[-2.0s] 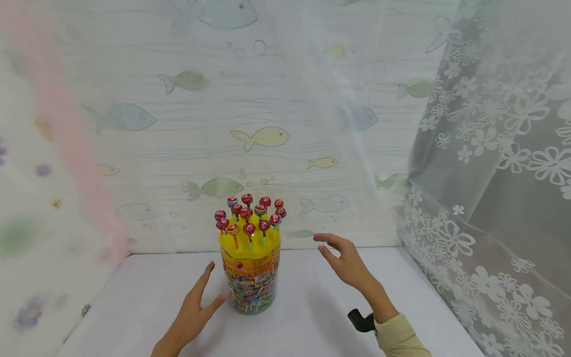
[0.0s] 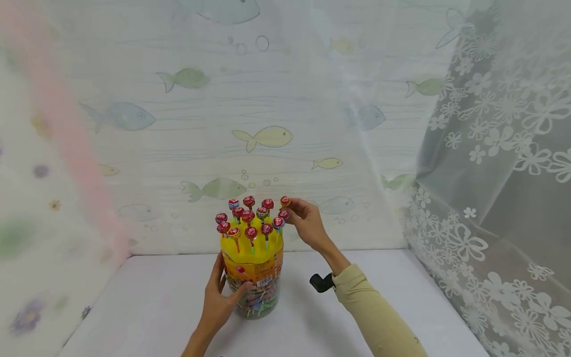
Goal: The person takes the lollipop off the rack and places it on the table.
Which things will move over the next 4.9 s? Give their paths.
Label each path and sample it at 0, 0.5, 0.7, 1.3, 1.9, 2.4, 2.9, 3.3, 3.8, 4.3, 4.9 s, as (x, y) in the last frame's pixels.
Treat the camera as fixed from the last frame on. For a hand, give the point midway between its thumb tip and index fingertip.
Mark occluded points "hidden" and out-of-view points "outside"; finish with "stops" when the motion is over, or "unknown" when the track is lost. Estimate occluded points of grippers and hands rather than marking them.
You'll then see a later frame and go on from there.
orange lollipop: (285, 204) (297, 210) (301, 215) (311, 239) (320, 266) (318, 278) (318, 280) stops
right hand: (280, 207) (292, 211) (296, 217) (306, 240) (316, 267) (316, 279) stops

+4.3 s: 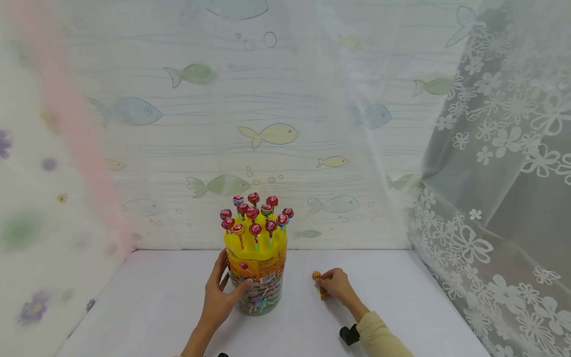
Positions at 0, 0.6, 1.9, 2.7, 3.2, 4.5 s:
purple lollipop: (288, 214) (288, 214) (288, 214) (289, 212) (301, 212) (322, 261)
right hand: (316, 281) (316, 277) (287, 213) (285, 211) (298, 210) (318, 260)

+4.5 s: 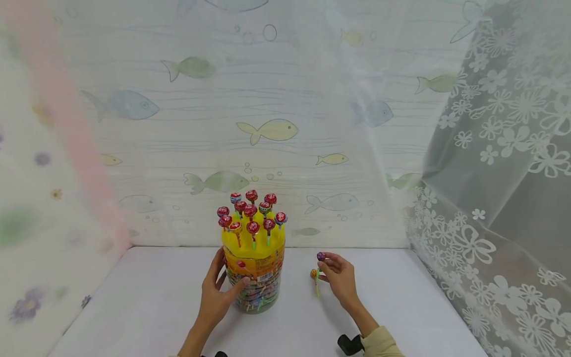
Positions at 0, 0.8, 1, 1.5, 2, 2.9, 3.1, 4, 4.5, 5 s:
purple lollipop: (320, 261) (323, 272) (323, 273) (322, 277) stops
right hand: (317, 259) (320, 272) (321, 272) (321, 275) (323, 279) (311, 274) (304, 264) (278, 224) stops

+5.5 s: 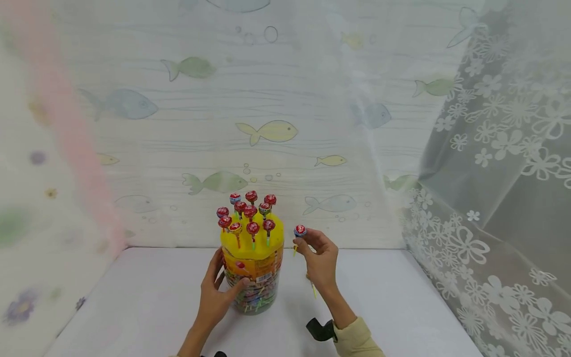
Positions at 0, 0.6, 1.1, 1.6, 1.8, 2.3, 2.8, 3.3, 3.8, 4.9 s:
blue and red lollipop: (299, 235) (322, 258) (330, 267) (329, 274) stops
right hand: (296, 235) (320, 258) (328, 266) (328, 274) (328, 275) (327, 276) (331, 277) (322, 277) (304, 259) (279, 230)

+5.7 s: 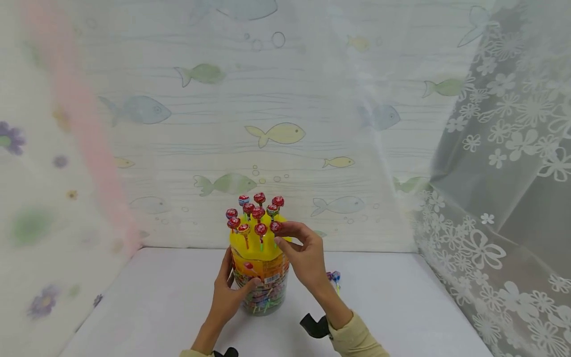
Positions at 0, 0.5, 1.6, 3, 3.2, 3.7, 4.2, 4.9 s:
dark red lollipop: (275, 230) (275, 230) (319, 257) (345, 277) (346, 277) hidden hidden hidden
right hand: (275, 231) (273, 229) (317, 255) (344, 277) (345, 277) (331, 260) (294, 215) (275, 207)

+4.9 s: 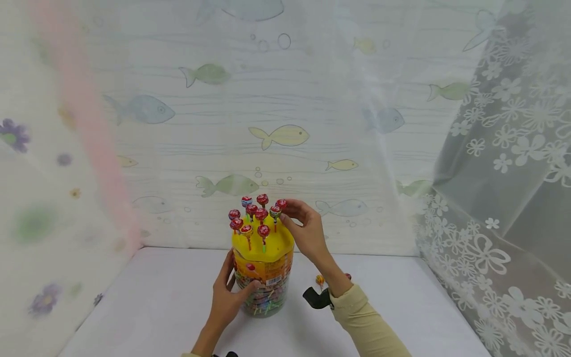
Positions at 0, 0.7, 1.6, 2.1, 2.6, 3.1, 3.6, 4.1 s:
red lollipop with yellow stick: (281, 206) (283, 205) (312, 225) (330, 256) (351, 271) (361, 282) (356, 282) (355, 283)
right hand: (279, 209) (279, 205) (307, 226) (325, 256) (348, 272) (358, 282) stops

